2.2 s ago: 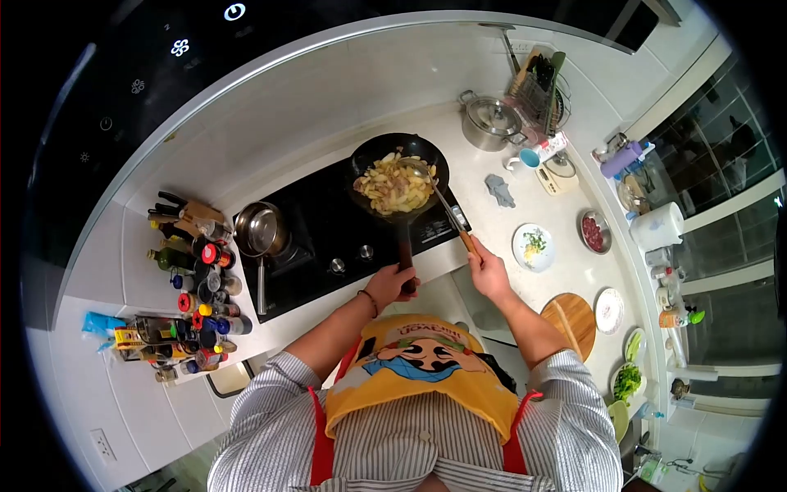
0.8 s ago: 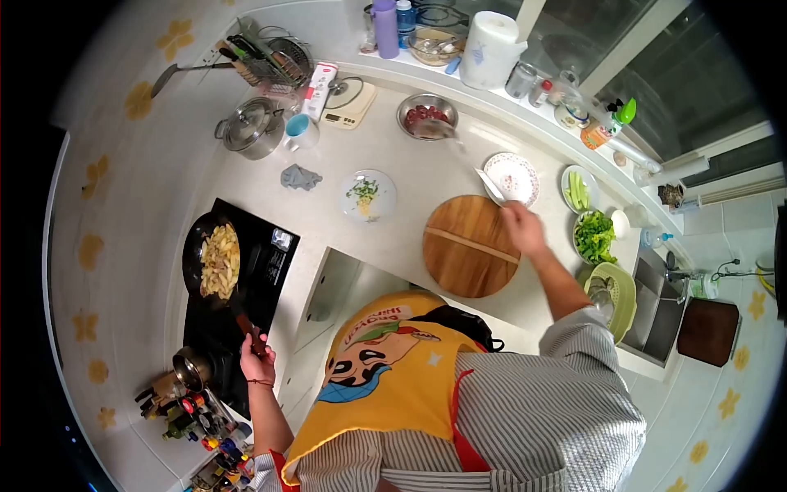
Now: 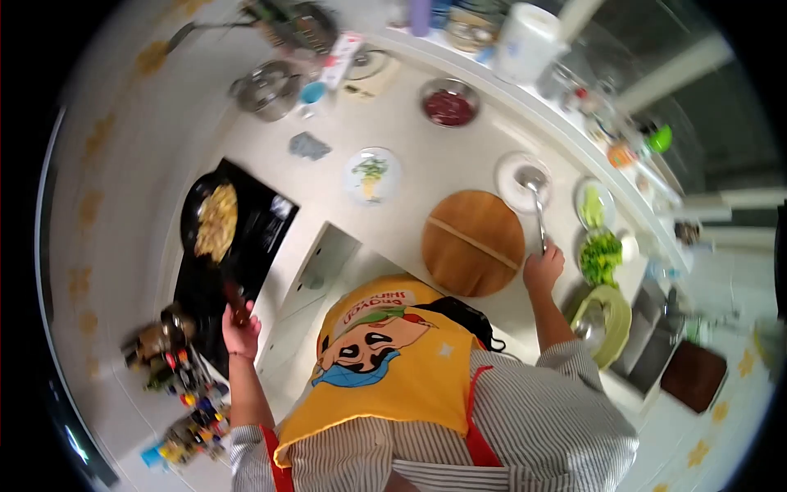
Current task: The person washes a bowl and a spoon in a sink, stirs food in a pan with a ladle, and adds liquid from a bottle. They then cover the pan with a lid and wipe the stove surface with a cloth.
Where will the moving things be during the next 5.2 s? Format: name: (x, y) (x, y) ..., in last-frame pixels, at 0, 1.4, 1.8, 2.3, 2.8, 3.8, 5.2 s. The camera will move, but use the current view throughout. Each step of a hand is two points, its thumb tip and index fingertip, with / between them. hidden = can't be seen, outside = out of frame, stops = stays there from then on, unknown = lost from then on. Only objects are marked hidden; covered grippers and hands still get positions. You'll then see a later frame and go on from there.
round wooden lid: (473, 242) (207, 226) (206, 221) stops
gray cloth: (309, 146) (309, 146) (309, 146) (305, 145) (252, 165) (276, 193) (222, 167)
left hand: (228, 305)/(242, 299) (242, 301)/(250, 301) (248, 294)/(255, 289) (242, 286)/(253, 287) (219, 241)/(208, 222) (270, 379)/(264, 373) (182, 323)/(184, 321)
right hand: (535, 253)/(546, 245) (196, 225)/(197, 221) (196, 217)/(195, 213) (302, 143)/(301, 141) (250, 113)/(234, 121) (257, 195)/(251, 190) (215, 164)/(205, 165)

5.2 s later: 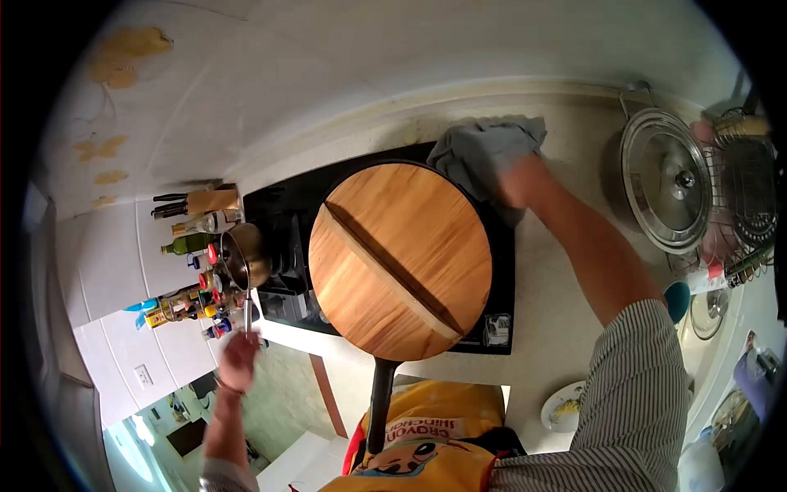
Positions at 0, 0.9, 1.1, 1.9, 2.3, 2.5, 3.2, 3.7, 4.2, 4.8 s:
gray cloth: (484, 157) (509, 180) (508, 176) (520, 288) (469, 400) (442, 429) outside outside outside (280, 414)
small pale food scrap: hidden hidden hidden (262, 195) (221, 394) outside outside hidden hidden hidden
left hand: (256, 347)/(260, 341) (391, 138)/(418, 139) (384, 144)/(398, 139) (263, 199)/(258, 191) (216, 403)/(215, 390) outside outside outside outside (290, 431)/(290, 424)
right hand: (488, 167)/(469, 145) (498, 186)/(495, 168) (495, 181)/(498, 168) (507, 299)/(505, 287) (453, 408)/(456, 408) (433, 441)/(432, 432) outside outside outside (375, 466)/(383, 464)

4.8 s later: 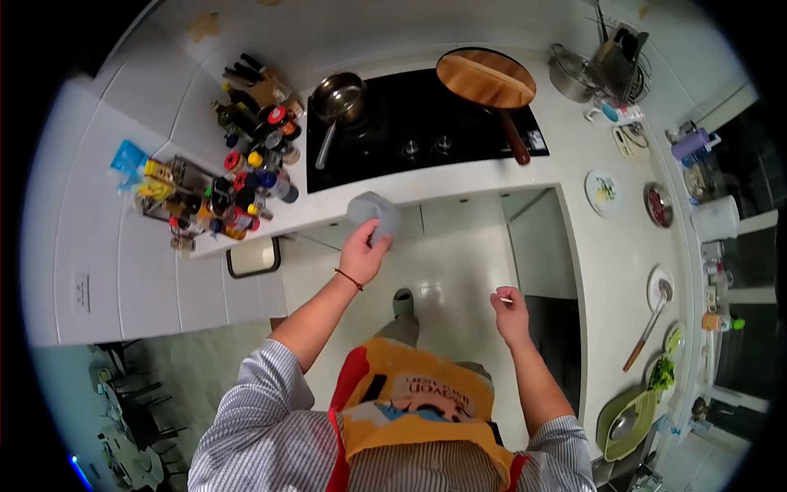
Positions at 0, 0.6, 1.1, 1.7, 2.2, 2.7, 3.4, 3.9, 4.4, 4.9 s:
gray cloth: (373, 215) (451, 160) (511, 148) (404, 172) (422, 122) (446, 148) (433, 148) (424, 130) (412, 97) (428, 80)
left hand: (387, 238)/(386, 230) (471, 172)/(464, 160) (515, 157)/(511, 143) (411, 182)/(398, 166) (440, 148)/(437, 127) (470, 174)/(468, 151) (438, 167)/(445, 149) (433, 134)/(426, 116) (426, 94)/(412, 81) (431, 71)/(433, 62)
right hand: (494, 297)/(500, 292) (568, 186)/(570, 189) (551, 167)/(552, 162) (462, 145)/(468, 131) (461, 148)/(471, 127) (486, 182)/(492, 166) (496, 182)/(502, 167) (483, 180)/(486, 166) (479, 180)/(481, 167) (473, 188)/(477, 176)

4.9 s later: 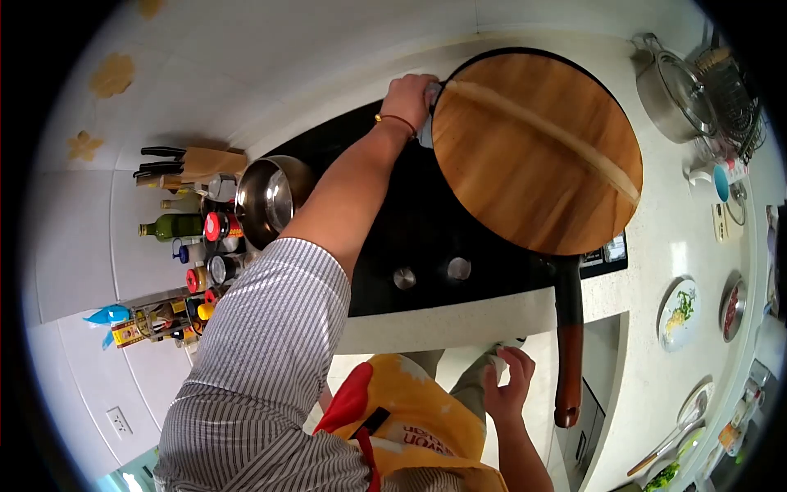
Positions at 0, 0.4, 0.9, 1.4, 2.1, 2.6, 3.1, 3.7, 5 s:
gray cloth: (428, 113) (427, 176) (471, 270) (444, 314) (351, 286) (445, 254) (473, 279) (449, 242) (542, 315)
left hand: (431, 95)/(433, 75) (434, 174)/(438, 156) (473, 271)/(473, 261) (439, 331)/(444, 312) (358, 305)/(355, 283) (445, 282)/(452, 260) (468, 298)/(479, 284) (438, 235)/(441, 217) (539, 327)/(544, 320)
right hand: (493, 369)/(501, 353) (502, 410)/(513, 395) (514, 453)/(527, 443) (501, 454)/(514, 442) (473, 434)/(480, 420) (501, 440)/(511, 428) (515, 449)/(526, 438) (501, 442)/(514, 433) outside

